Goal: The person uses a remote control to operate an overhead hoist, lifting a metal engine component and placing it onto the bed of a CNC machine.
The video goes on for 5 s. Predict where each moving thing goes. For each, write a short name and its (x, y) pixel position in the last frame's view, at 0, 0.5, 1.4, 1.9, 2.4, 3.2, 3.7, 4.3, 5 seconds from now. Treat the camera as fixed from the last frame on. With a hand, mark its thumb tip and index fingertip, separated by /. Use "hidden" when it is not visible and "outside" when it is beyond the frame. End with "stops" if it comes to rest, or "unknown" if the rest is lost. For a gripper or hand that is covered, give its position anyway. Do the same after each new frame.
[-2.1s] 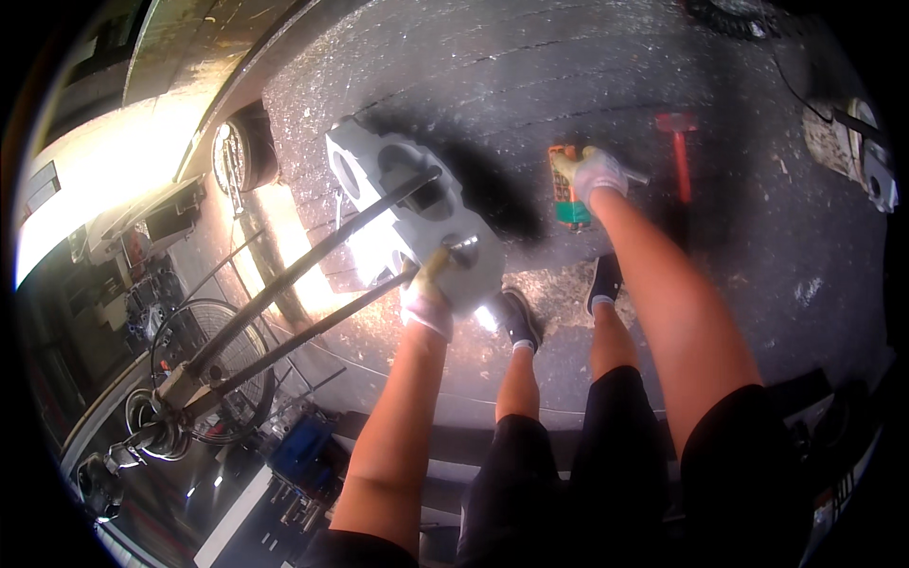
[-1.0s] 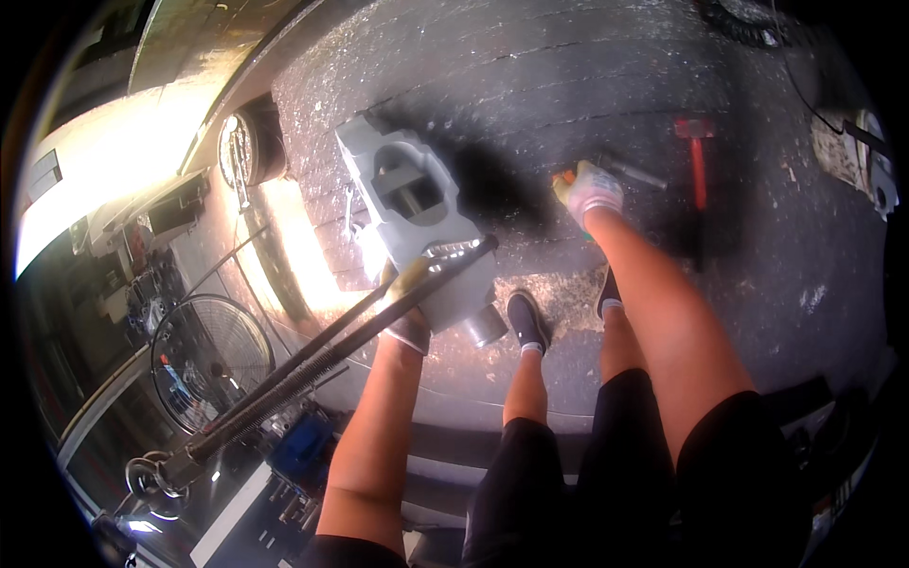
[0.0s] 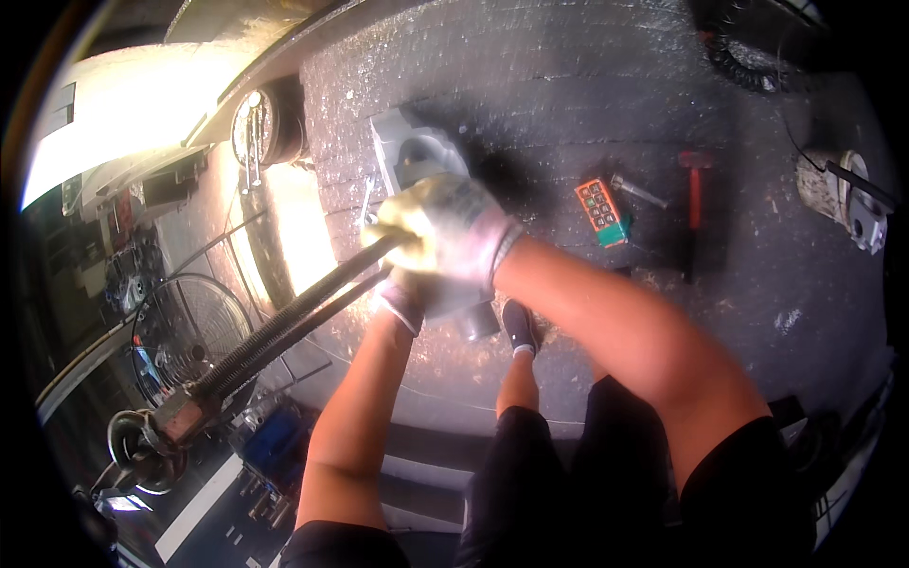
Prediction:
gray metal engine casting: (429, 173) (426, 228) (427, 215) (428, 219) (425, 221) (441, 236) (437, 221) stops
orange and green remote control: (602, 212) (602, 212) (602, 212) (602, 212) (602, 212) (602, 212) (602, 212) (602, 212) (586, 221)
two-armed steel lifting hook rig: (284, 327) (290, 296) (329, 260) (355, 276) (326, 303) (317, 344) (325, 341) (350, 329) (353, 341)
left hand: (411, 229)/(433, 219) (420, 245)/(421, 229) (423, 232)/(414, 217) (432, 241)/(403, 223) (427, 267)/(394, 250) (490, 318)/(467, 293) (492, 240)/(469, 231) (457, 228)/(468, 219) (460, 238)/(465, 231)
right hand: (383, 243)/(394, 228) (416, 199)/(437, 186) (489, 266)/(503, 253) (508, 294)/(524, 279) (495, 288)/(510, 273) (500, 243)/(506, 221) (495, 205)/(495, 187) (615, 231)/(618, 222) (584, 203)/(592, 204)

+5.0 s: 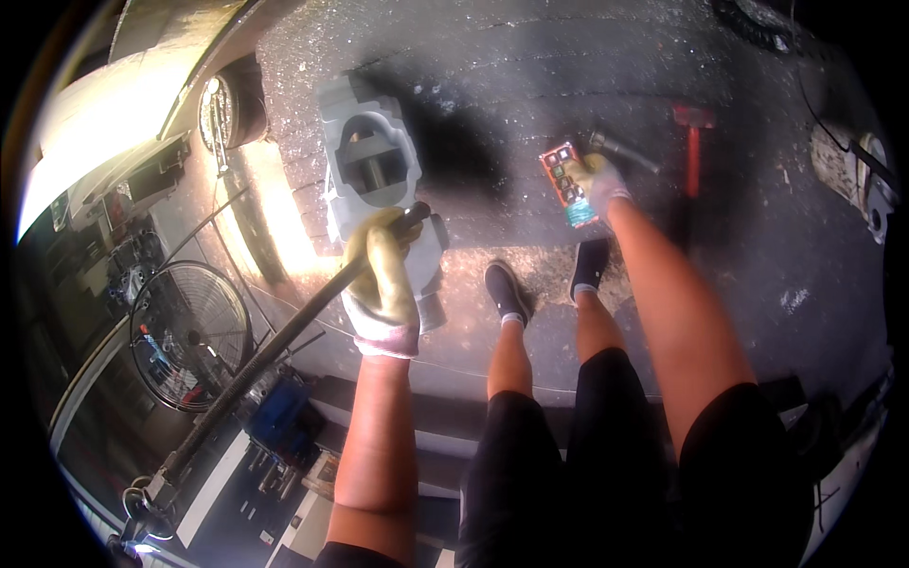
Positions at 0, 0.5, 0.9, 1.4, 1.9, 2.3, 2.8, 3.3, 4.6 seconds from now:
gray metal engine casting: (381, 196) (381, 196) (381, 196) (381, 196) (373, 204) (377, 201) (397, 185) (397, 183) (371, 170)
orange and green remote control: (568, 183) (579, 186) (571, 185) (571, 186) (567, 182) (565, 203) (597, 256) (598, 194) (561, 177)
two-armed steel lifting hook rig: (270, 352) (273, 350) (268, 369) (252, 347) (185, 305) stops
left hand: (378, 228)/(395, 213) (406, 244)/(406, 217) (404, 277)/(404, 250) (395, 271)/(384, 243) (392, 281)/(372, 260) (393, 277)/(373, 260) (374, 258)/(363, 235) (339, 237)/(348, 210) (328, 214)/(336, 205)
right hand: (566, 163)/(577, 163) (574, 165)/(585, 162) (566, 152)/(578, 167) (567, 157)/(578, 168) (564, 168)/(577, 156) (582, 195)/(573, 188) (617, 225)/(599, 222) (601, 176)/(608, 174) (421, 268)/(466, 238)

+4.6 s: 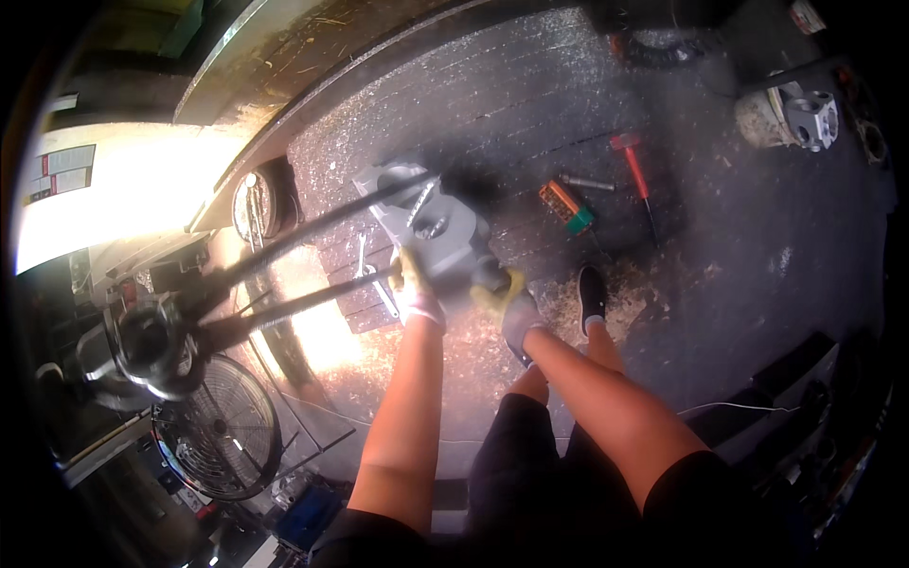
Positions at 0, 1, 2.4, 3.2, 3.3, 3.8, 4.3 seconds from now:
gray metal engine casting: (429, 227) (413, 249) (448, 255) (407, 242) (403, 242) (403, 243) (403, 264)
two-armed steel lifting hook rig: (284, 270) (284, 270) (312, 372) (246, 278) (237, 274) (235, 262) (244, 286)
left hand: (406, 247)/(405, 250) (402, 297)/(380, 305) (384, 329)/(389, 326) (389, 286)/(350, 274) (394, 290)/(360, 277) (447, 253)/(418, 244) (450, 278)/(429, 279)
right hand: (480, 290)/(509, 270) (528, 260)/(531, 269) (493, 193)/(509, 181) (476, 213)/(496, 204) (472, 216)/(494, 208) (474, 240)/(494, 235) (482, 265)/(495, 243)

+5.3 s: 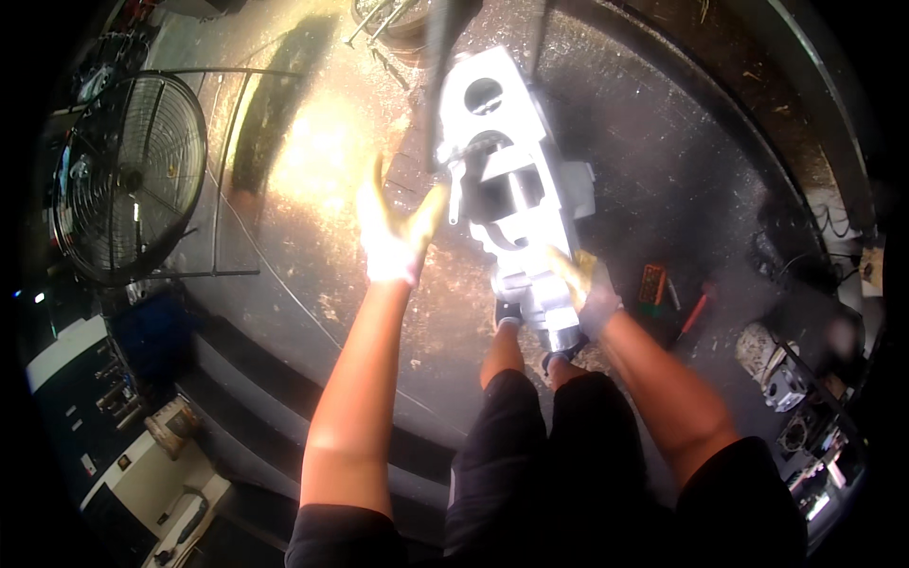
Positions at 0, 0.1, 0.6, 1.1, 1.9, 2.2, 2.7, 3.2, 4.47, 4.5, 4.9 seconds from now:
gray metal engine casting: (518, 199) (531, 200) (636, 204) (652, 231) (629, 201) (618, 188) (598, 158) (553, 143) (509, 214) (504, 218) (521, 217)
two-armed steel lifting hook rig: (443, 64) (521, 46) (683, 66) (725, 169) (708, 132) (676, 93) (553, 14) (434, 61) (247, 210) (231, 216) (310, 189)
left hand: (447, 192)/(398, 157) (488, 151)/(454, 122) (508, 164)/(526, 154) (570, 218)/(574, 223) (550, 207)/(561, 200) (540, 195)/(549, 193) (498, 163)/(467, 136) (479, 211)/(451, 129) (376, 126)/(366, 83) (342, 108)/(330, 82) (372, 79)/(386, 101)
right hand: (546, 251)/(539, 254) (563, 246)/(553, 246) (651, 220)/(627, 215) (700, 222)/(673, 216) (676, 215)/(651, 205) (658, 205)/(628, 199) (599, 191)/(572, 184) (490, 269)/(477, 256) (662, 239)/(645, 240) (659, 239)/(643, 241) (648, 243)/(629, 244)

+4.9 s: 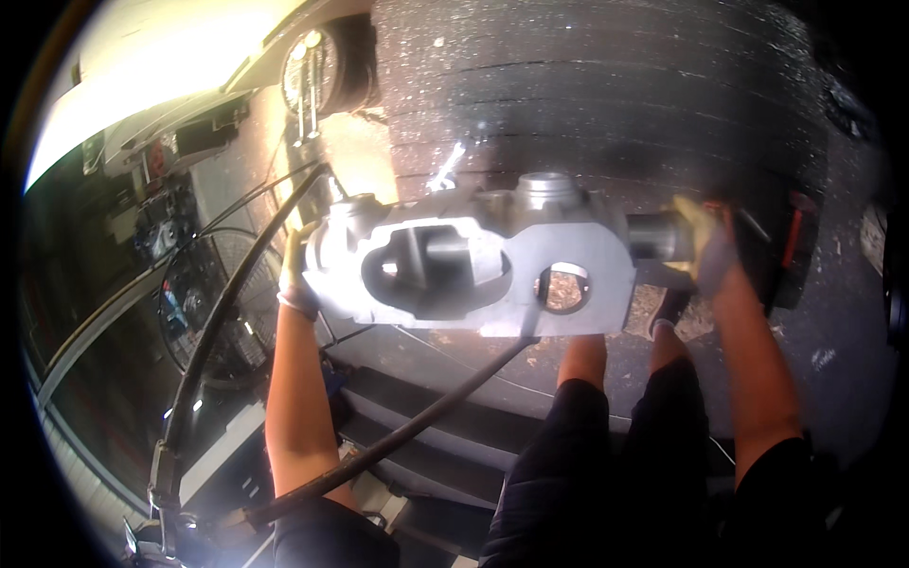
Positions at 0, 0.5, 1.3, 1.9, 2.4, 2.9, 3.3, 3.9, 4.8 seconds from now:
gray metal engine casting: (480, 267) (482, 255) (494, 233) (478, 216) (500, 193) (532, 152) (592, 123) (640, 47) outside
orange and green remote control: (719, 222) (719, 222) (719, 222) (707, 235) (722, 313) (743, 383) (745, 447) (743, 481) (777, 480)
two-armed steel lifting hook rig: (277, 383) (274, 385) (293, 359) (245, 313) (237, 301) (231, 175) outside hidden (185, 104)
left hand: (300, 227)/(330, 220) (294, 219)/(328, 207) (422, 270)/(417, 259) (421, 269)/(407, 238) (429, 257)/(422, 226) (487, 228)/(454, 205) (567, 225)/(532, 182) (621, 202)/(564, 125) (561, 159)/(505, 77)
right hand: (685, 197)/(666, 202) (656, 179)/(630, 184) (699, 228)/(685, 224) (704, 217)/(716, 217) (739, 285)/(728, 281) (774, 367)/(763, 350) (777, 453)/(773, 419) (770, 484)/(770, 461) (812, 458)/(799, 449)

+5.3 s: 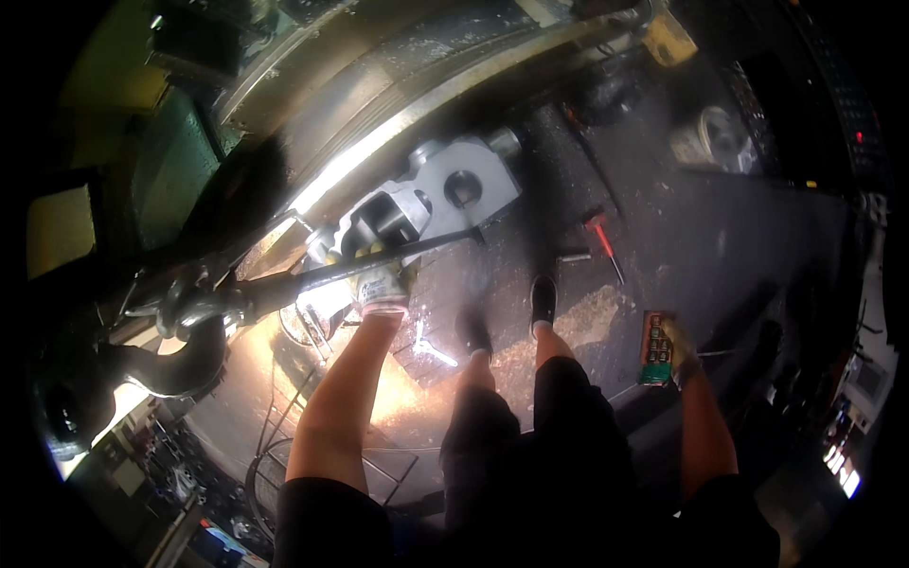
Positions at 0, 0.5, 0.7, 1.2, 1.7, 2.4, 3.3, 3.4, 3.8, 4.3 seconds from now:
gray metal engine casting: (412, 216) (414, 198) (413, 197) (414, 178) (414, 155) (382, 135) (343, 68) (331, 58) (296, 52) (270, 9)
orange and green remote control: (658, 346) (659, 388) (670, 389) (691, 389) (679, 414) (650, 439) (687, 303) (688, 285) (665, 260) (669, 201)
two-armed steel lifting hook rig: (298, 281) (333, 233) (364, 198) (400, 62) (375, 44) (317, 12) (242, 4) (222, 6) outside hidden
left hand: (417, 262)/(404, 244) (423, 251)/(406, 228) (429, 240)/(413, 235) (440, 209)/(432, 201) (418, 201)/(421, 189) (387, 175)/(393, 161) (371, 117)/(342, 116) (362, 109)/(331, 110) (329, 76)/(311, 79) (302, 23)/(284, 35)
right hand: (669, 321)/(658, 323) (674, 362)/(664, 358) (686, 358)/(677, 355) (705, 359)/(693, 358) (695, 383)/(679, 378) (674, 408)/(661, 404) (698, 268)/(681, 272) (697, 251)/(681, 256) (679, 225)/(665, 230) (673, 164)/(660, 170)

